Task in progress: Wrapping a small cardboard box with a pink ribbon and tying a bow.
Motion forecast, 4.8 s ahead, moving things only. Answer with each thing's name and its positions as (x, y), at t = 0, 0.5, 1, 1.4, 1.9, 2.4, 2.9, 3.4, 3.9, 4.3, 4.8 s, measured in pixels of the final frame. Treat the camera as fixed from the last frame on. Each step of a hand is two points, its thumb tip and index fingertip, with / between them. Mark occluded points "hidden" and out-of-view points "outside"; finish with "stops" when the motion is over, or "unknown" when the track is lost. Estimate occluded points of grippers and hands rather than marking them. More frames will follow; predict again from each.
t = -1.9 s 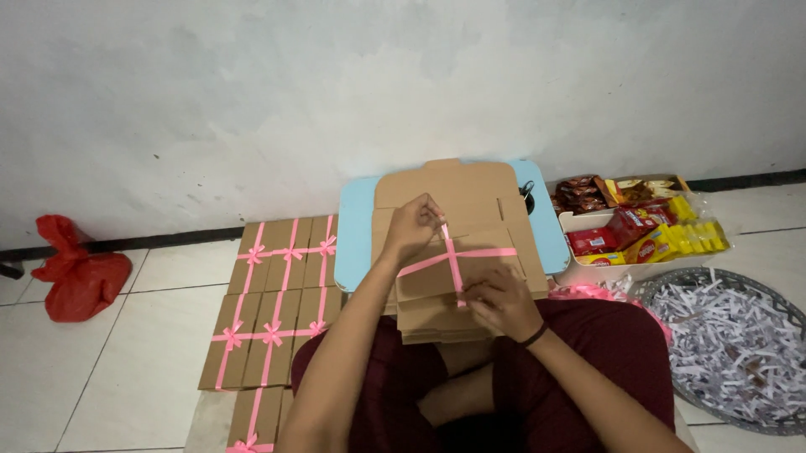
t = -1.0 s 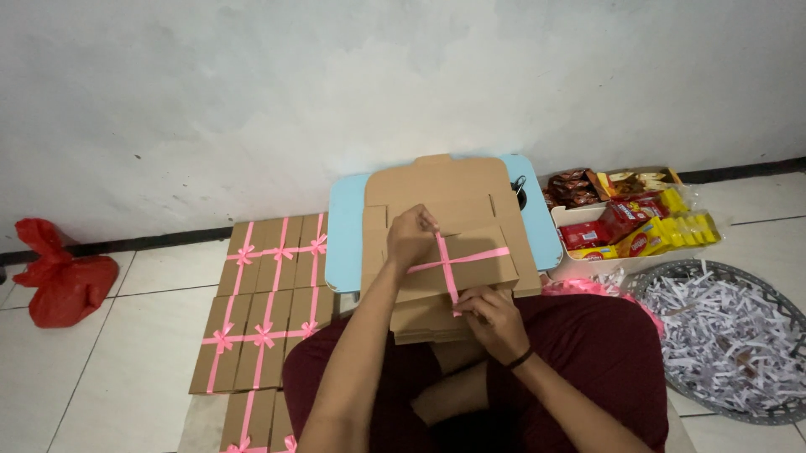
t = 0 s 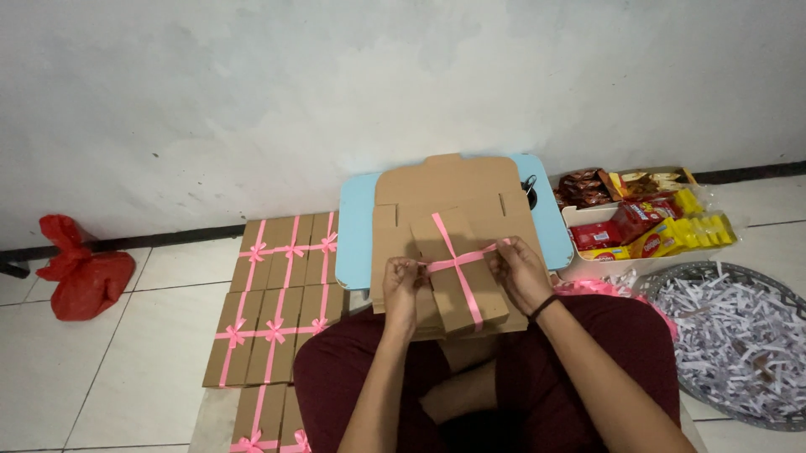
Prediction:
left hand: (414, 260)/(412, 260) (450, 267)/(445, 255) (448, 264)/(447, 259) (446, 266)/(445, 266) (445, 268)/(448, 268) (451, 272)/(446, 274) (452, 272)/(451, 272) (447, 271)/(448, 272) (436, 282)/(444, 274) (441, 273)/(443, 271) (427, 267)/(429, 254)
right hand: (497, 241)/(497, 247) (468, 258)/(464, 250) (465, 256)/(467, 253) (468, 254)/(470, 257) (467, 254)/(469, 257) (472, 244)/(476, 241) (470, 264)/(472, 248) (458, 265)/(460, 263) (452, 263)/(450, 256) (452, 271)/(448, 261) (448, 269)/(452, 261)

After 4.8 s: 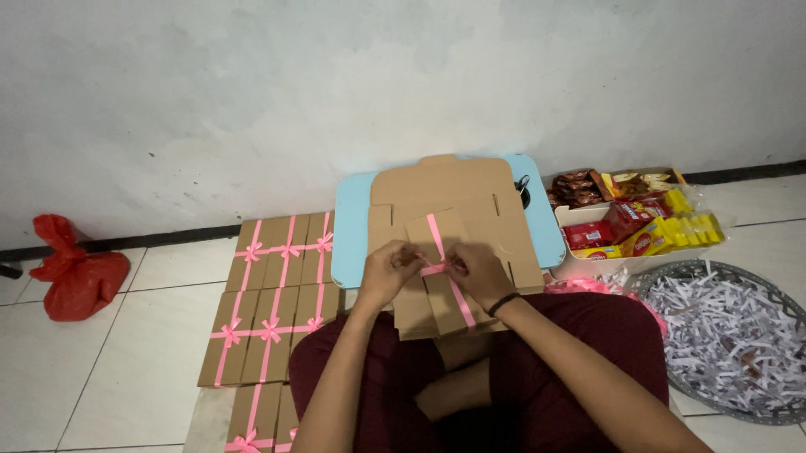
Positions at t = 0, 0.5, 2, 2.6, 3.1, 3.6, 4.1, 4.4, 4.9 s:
left hand: (423, 266)/(425, 253) (436, 284)/(430, 258) (442, 267)/(448, 255) (446, 266)/(443, 259) (448, 267)/(440, 258) (441, 259)/(434, 255) (440, 259)/(437, 256) (441, 272)/(443, 267) (433, 282)/(449, 256)
right hand: (444, 268)/(447, 260) (445, 269)/(452, 263) (445, 263)/(447, 260) (448, 260)/(451, 256) (449, 259)/(453, 257) (450, 260)/(451, 254) (446, 258)/(448, 252) (447, 252)/(451, 241) (444, 250)/(450, 239)

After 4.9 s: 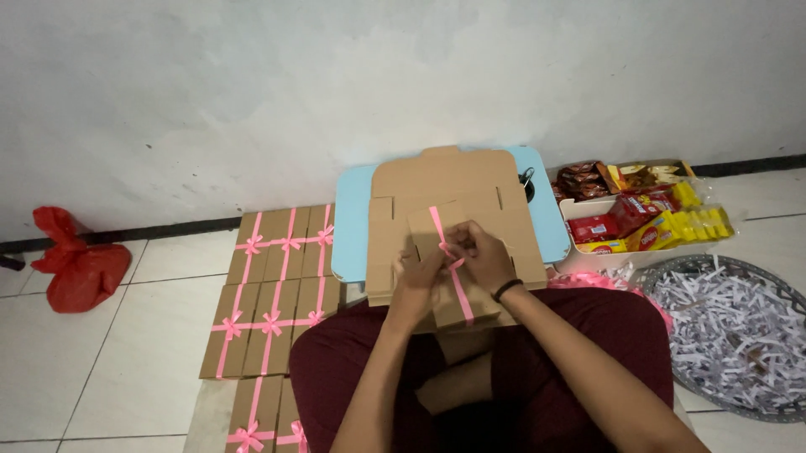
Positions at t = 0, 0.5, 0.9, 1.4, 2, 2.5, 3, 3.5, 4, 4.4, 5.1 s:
left hand: (433, 277)/(449, 251) (435, 271)/(444, 264) (432, 263)/(437, 254) (445, 252)/(440, 249) (447, 247)/(430, 239) (442, 247)/(425, 240) (445, 254)/(431, 245) (444, 254)/(431, 250) (443, 252)/(432, 253) (445, 260)/(433, 238) (439, 265)/(439, 242)
right hand: (445, 245)/(451, 234) (448, 257)/(448, 247) (445, 256)/(449, 250) (448, 254)/(453, 245) (447, 257)/(453, 249) (448, 257)/(451, 248) (448, 256)/(448, 249) (447, 255)/(447, 248) (452, 251)/(449, 249) (451, 251)/(452, 236) (491, 235)/(487, 231)

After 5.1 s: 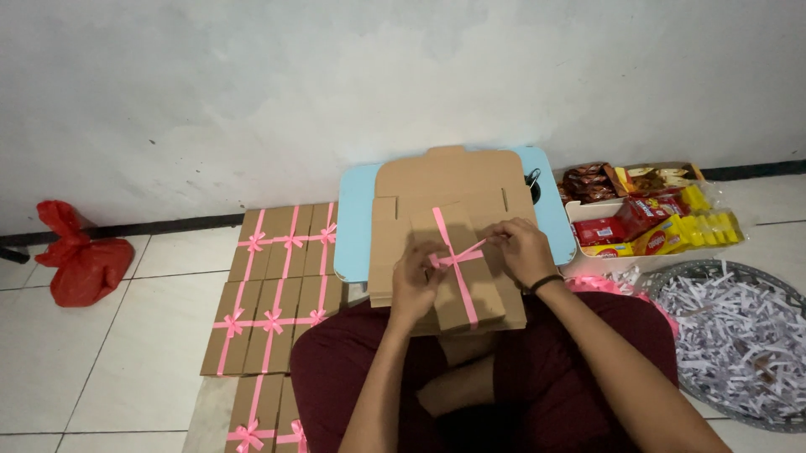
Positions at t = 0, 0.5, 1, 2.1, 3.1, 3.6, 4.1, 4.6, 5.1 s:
left hand: (442, 268)/(443, 245) (445, 277)/(457, 269) (444, 278)/(454, 274) (436, 279)/(446, 273) (444, 256)/(433, 225) (450, 260)/(448, 254) (453, 265)/(448, 264) stops
right hand: (495, 238)/(491, 234) (477, 224)/(478, 226) (464, 236)/(460, 234) (453, 262)/(450, 256) (454, 256)/(454, 251) (453, 256)/(455, 245) (454, 256)/(457, 250) stops

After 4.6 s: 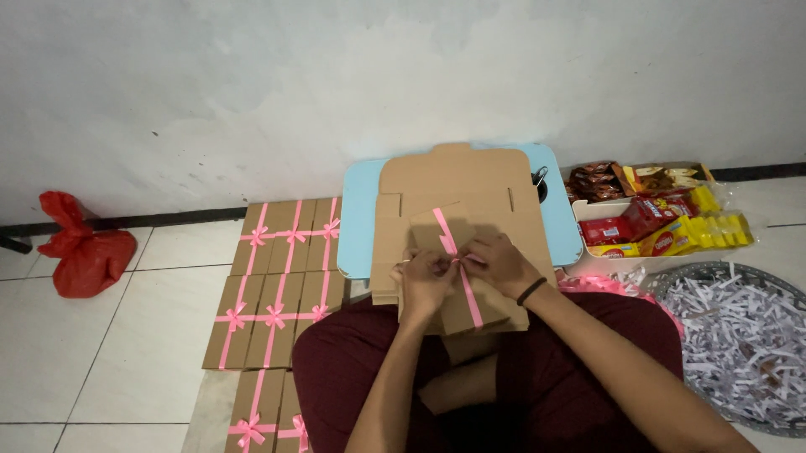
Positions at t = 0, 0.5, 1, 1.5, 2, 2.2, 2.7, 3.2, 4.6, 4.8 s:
pink ribbon: (457, 258) (458, 258) (459, 259) (460, 260) (461, 257) (462, 257) (462, 258) (463, 261) (446, 271) (457, 264)
left hand: (456, 267)/(453, 262) (456, 262)/(453, 260) (459, 266)/(456, 261) (458, 263)/(455, 260) (457, 260)/(455, 258) (459, 261)/(455, 260) (459, 261)/(455, 260) (456, 256)/(450, 254) (476, 337)/(439, 307) (520, 350)/(474, 307)
right hand: (460, 258)/(462, 254) (460, 258)/(463, 252) (465, 256)/(470, 250) (470, 259)/(473, 254) (466, 265)/(472, 262) (465, 264)/(472, 264) (468, 268)/(479, 266) (469, 273)/(481, 269) (480, 302)/(484, 256) (493, 274)/(481, 241)

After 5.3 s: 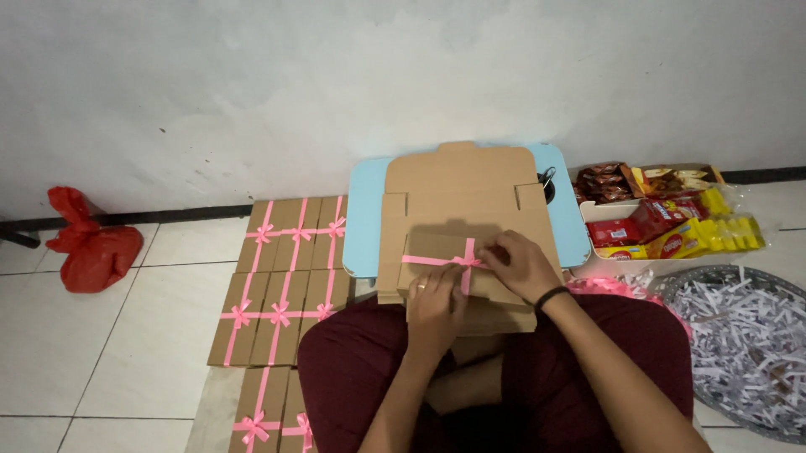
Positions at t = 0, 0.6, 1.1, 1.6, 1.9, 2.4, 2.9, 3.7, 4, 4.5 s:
left hand: (460, 286)/(466, 270) (464, 281)/(468, 268) (461, 285)/(467, 269) (464, 280)/(452, 272) (450, 272)/(448, 263) (460, 267)/(454, 264) (460, 272)/(453, 266) (468, 285)/(463, 279) (471, 293)/(467, 278) (475, 298)/(469, 276)
right hand: (482, 252)/(486, 248) (474, 262)/(478, 255) (476, 256)/(478, 251) (473, 260)/(475, 253) (465, 268)/(470, 256) (468, 274)/(470, 257) (471, 261)/(474, 257) (466, 264)/(470, 260) (469, 266)/(472, 260) (479, 245)/(477, 244)

